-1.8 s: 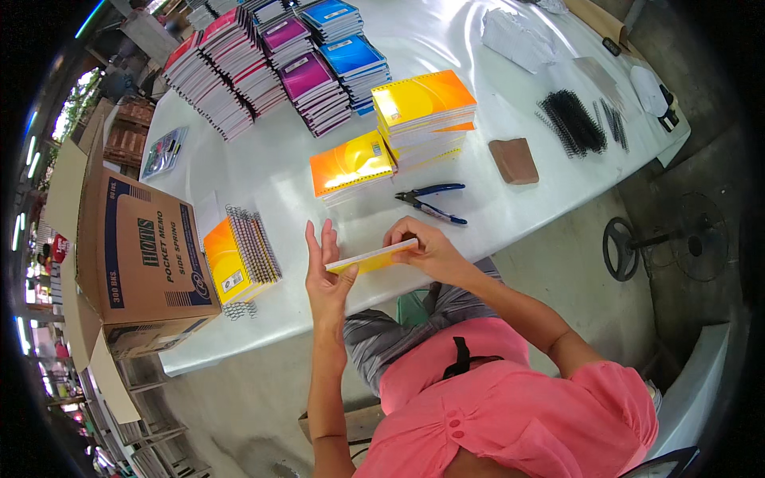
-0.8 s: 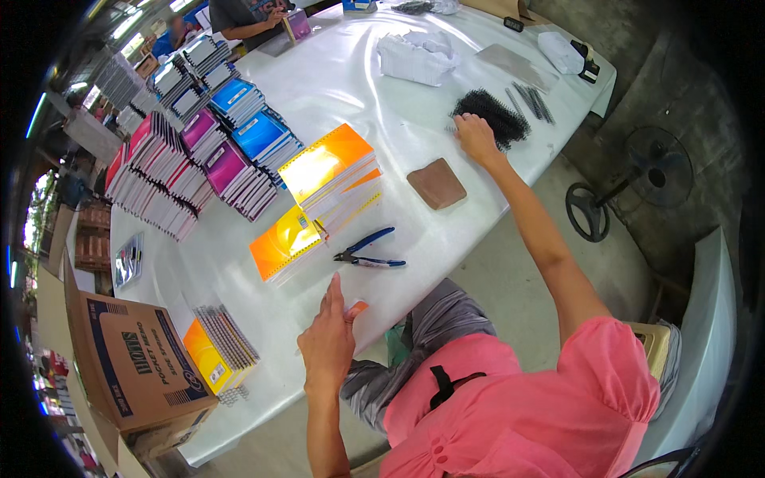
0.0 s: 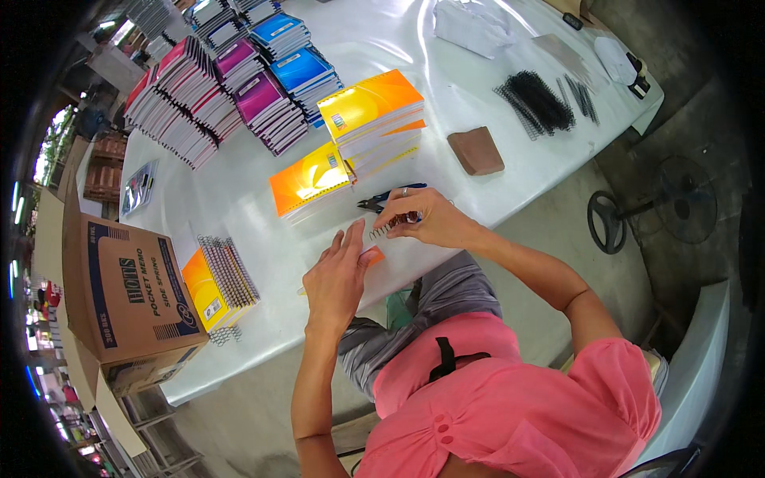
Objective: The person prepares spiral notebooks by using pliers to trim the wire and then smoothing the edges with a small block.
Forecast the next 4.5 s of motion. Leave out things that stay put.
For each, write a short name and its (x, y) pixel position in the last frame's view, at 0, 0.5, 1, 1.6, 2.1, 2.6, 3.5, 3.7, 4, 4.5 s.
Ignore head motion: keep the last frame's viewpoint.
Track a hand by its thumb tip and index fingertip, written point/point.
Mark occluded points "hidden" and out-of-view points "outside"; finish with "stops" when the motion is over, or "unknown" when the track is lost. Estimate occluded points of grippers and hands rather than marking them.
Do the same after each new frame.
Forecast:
small brown pad: (476, 151) (476, 151) (478, 152) (376, 245) (361, 242) (354, 236) (340, 236) (342, 236) (387, 197) (466, 160)
yellow-orange notebook: (365, 259) (360, 261) (364, 275) (350, 267) (335, 268) (346, 260) (349, 254) (350, 252) (348, 249) (316, 251)
black wire spiral: (400, 222) (416, 218) (422, 249) (411, 244) (390, 254) (375, 245) (353, 243) (353, 244) (349, 236) (320, 245)
left hand: (370, 253)/(360, 220) (375, 252)/(371, 216) (394, 276)/(388, 232) (363, 278)/(335, 222) (357, 272)/(328, 215) (340, 266)/(304, 214) (334, 258)/(283, 224) (336, 256)/(285, 225) (330, 258)/(306, 225) (321, 266)/(300, 246)
right hand: (391, 238)/(377, 227) (394, 246)/(388, 233) (495, 173)/(479, 143) (395, 240)/(371, 239) (383, 237)/(360, 232) (369, 233)/(351, 229) (346, 229)/(338, 227) (348, 228)/(339, 227) (411, 209)/(390, 190) (398, 214)/(384, 192)

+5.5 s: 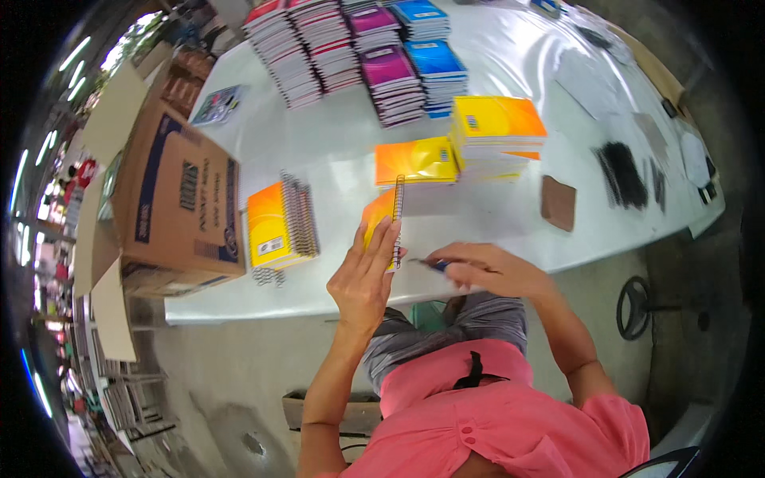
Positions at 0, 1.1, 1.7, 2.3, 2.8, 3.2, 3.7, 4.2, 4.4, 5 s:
blue-handled pliers: (442, 265) (486, 219) stops
yellow-orange notebook: (381, 223) (273, 222) stops
yellow-orange notebook: (415, 160) (415, 160) (416, 159) (408, 164) (419, 252) (413, 253) (432, 256) (430, 253) (433, 252) (436, 249)
black wire spiral: (398, 221) (295, 213) stops
black wire spiral: hidden hidden hidden hidden hidden hidden hidden (596, 157) (532, 200) (477, 237)
left hand: (385, 257)/(389, 221) (266, 228)/(250, 204) (254, 231)/(248, 196) (377, 248)/(337, 199) (397, 258)/(386, 218) (407, 261)/(350, 216) (432, 255)/(445, 221) (426, 249)/(429, 213) (435, 246)/(437, 212) (442, 249)/(442, 212)
right hand: (448, 270)/(433, 273) (327, 255)/(311, 245) (413, 195)/(400, 181) (417, 185)/(415, 170) (435, 258)/(437, 232) (426, 258)/(438, 240) (523, 198)/(524, 190) (594, 156)/(596, 150) (525, 202)/(521, 192) (474, 242)/(468, 234)

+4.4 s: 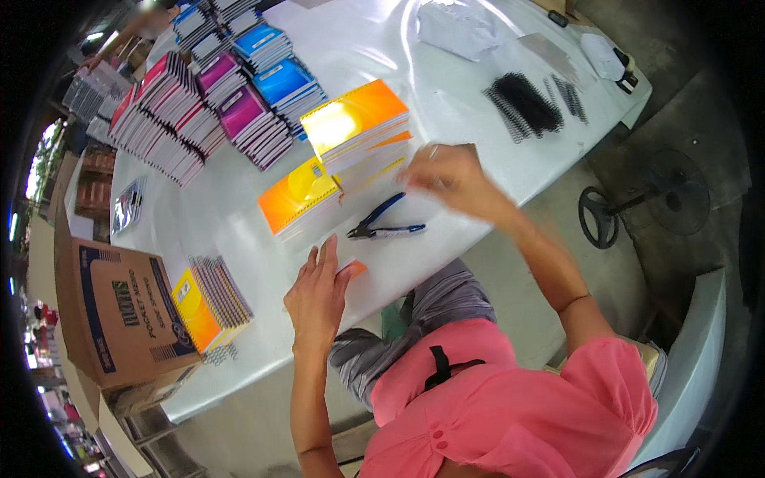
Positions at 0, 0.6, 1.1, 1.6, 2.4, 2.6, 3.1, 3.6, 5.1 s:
blue-handled pliers: (380, 223) (380, 223) (380, 223) (380, 223) (380, 223) (380, 223) (380, 223) (380, 223) (348, 300)
small brown pad: (460, 158) (460, 158) (460, 158) (425, 191) (352, 260) (339, 262) (333, 258) (319, 263) (454, 171)
yellow-orange notebook: (345, 274) (345, 271) (346, 274) (343, 293) (339, 280) (335, 278) (326, 282) (330, 279) (307, 258)
black wire spiral: (421, 179) (377, 243) (380, 256) (397, 269) (380, 250) (375, 256) (353, 268) (334, 273) (316, 258)
left hand: (345, 267)/(331, 235) (351, 268)/(335, 233) (363, 274)/(355, 244) (368, 295)/(357, 251) (344, 284)/(314, 237) (339, 285)/(307, 236) (324, 285)/(266, 247) (321, 289)/(267, 251) (327, 283)/(301, 258)
right hand: (415, 184)/(405, 176) (378, 248)/(367, 244) (373, 264)/(373, 250) (454, 212)/(420, 183) (371, 259)/(348, 250) (367, 259)/(342, 253) (341, 260)/(333, 253) (324, 266)/(321, 258) (354, 303)/(341, 289)

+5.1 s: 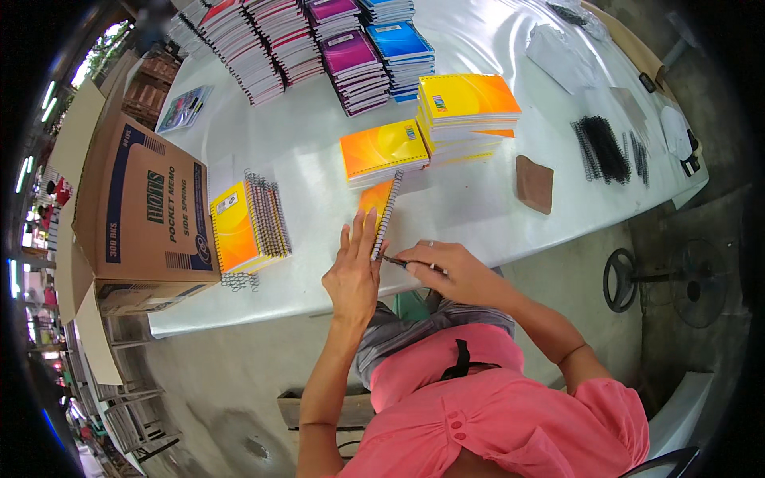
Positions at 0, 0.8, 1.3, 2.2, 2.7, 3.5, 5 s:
blue-handled pliers: (412, 264) (440, 205) (464, 199) stops
yellow-orange notebook: (377, 212) (229, 217) (230, 226) stops
yellow-orange notebook: (384, 148) (384, 148) (376, 148) (399, 224) (406, 232) stops
black wire spiral: (387, 215) (250, 211) stops
black wire spiral: hidden hidden hidden hidden hidden (570, 138) (459, 219)
left hand: (383, 244)/(370, 210) (277, 247)/(245, 217) (223, 240)/(208, 219) (364, 238)/(371, 206) (411, 236)/(399, 189) (397, 239)/(405, 201) (411, 235)/(411, 195)
right hand: (411, 270)/(401, 253) (447, 214)/(442, 192) (396, 180)/(384, 161) (422, 226)/(423, 201) (411, 243)/(412, 223) (571, 130)/(577, 128) (442, 227)/(446, 219)

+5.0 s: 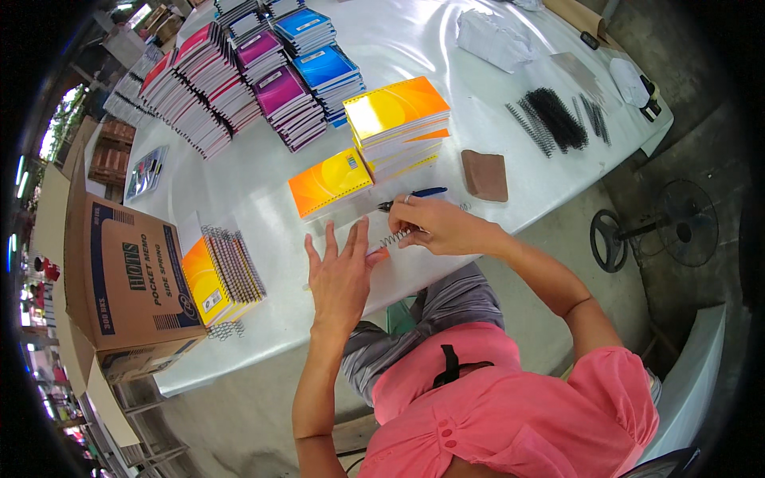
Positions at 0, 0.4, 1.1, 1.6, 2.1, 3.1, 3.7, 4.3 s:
blue-handled pliers: (406, 201) (406, 201) (406, 201) (406, 201) (406, 201) (406, 201) (406, 201) (406, 226)
small brown pad: (484, 174) (484, 174) (385, 243) (374, 240) (361, 234) (342, 245) (416, 205) (488, 160)
yellow-orange notebook: (368, 258) (366, 267) (352, 268) (361, 263) (350, 265) (352, 259) (352, 261) (340, 234)
black wire spiral: (412, 229) (427, 250) (412, 263) (396, 245) (392, 251) (368, 248) (355, 254) (350, 237)
left hand: (372, 254)/(362, 216) (387, 274)/(389, 237) (361, 277)/(339, 224) (358, 274)/(336, 217) (350, 274)/(324, 217) (338, 267)/(291, 221) (335, 273)/(320, 232) (357, 264)/(329, 235)
right hand: (397, 241)/(400, 233) (438, 240)/(433, 221) (405, 251)/(389, 244) (393, 241)/(380, 234) (377, 236)/(364, 230) (359, 231)/(344, 231) (442, 221)/(423, 200) (411, 243)/(397, 219)

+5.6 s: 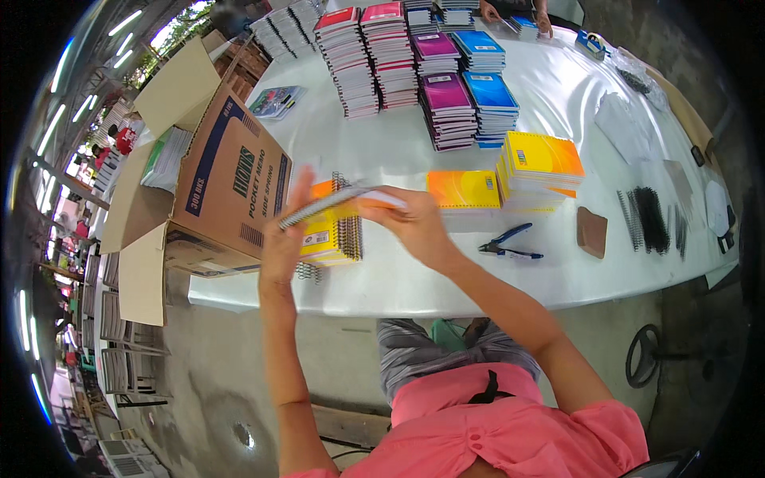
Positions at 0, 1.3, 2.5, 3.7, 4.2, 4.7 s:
yellow-orange notebook: (335, 204) (310, 218) stops
yellow-orange notebook: (463, 189) (451, 207) (461, 276) stops
black wire spiral: hidden hidden (621, 204) (508, 264) (510, 275) (528, 275)
left hand: (312, 205)/(319, 179) (472, 259)/(464, 214) (470, 272)/(481, 241) (480, 279)/(484, 240) (475, 275)/(483, 239) (485, 281)/(496, 248)
right hand: (366, 225)/(357, 200) (465, 226)/(469, 216) (618, 197)/(622, 200) (500, 270)/(491, 260) (505, 284)/(499, 273) (499, 282)/(497, 274)

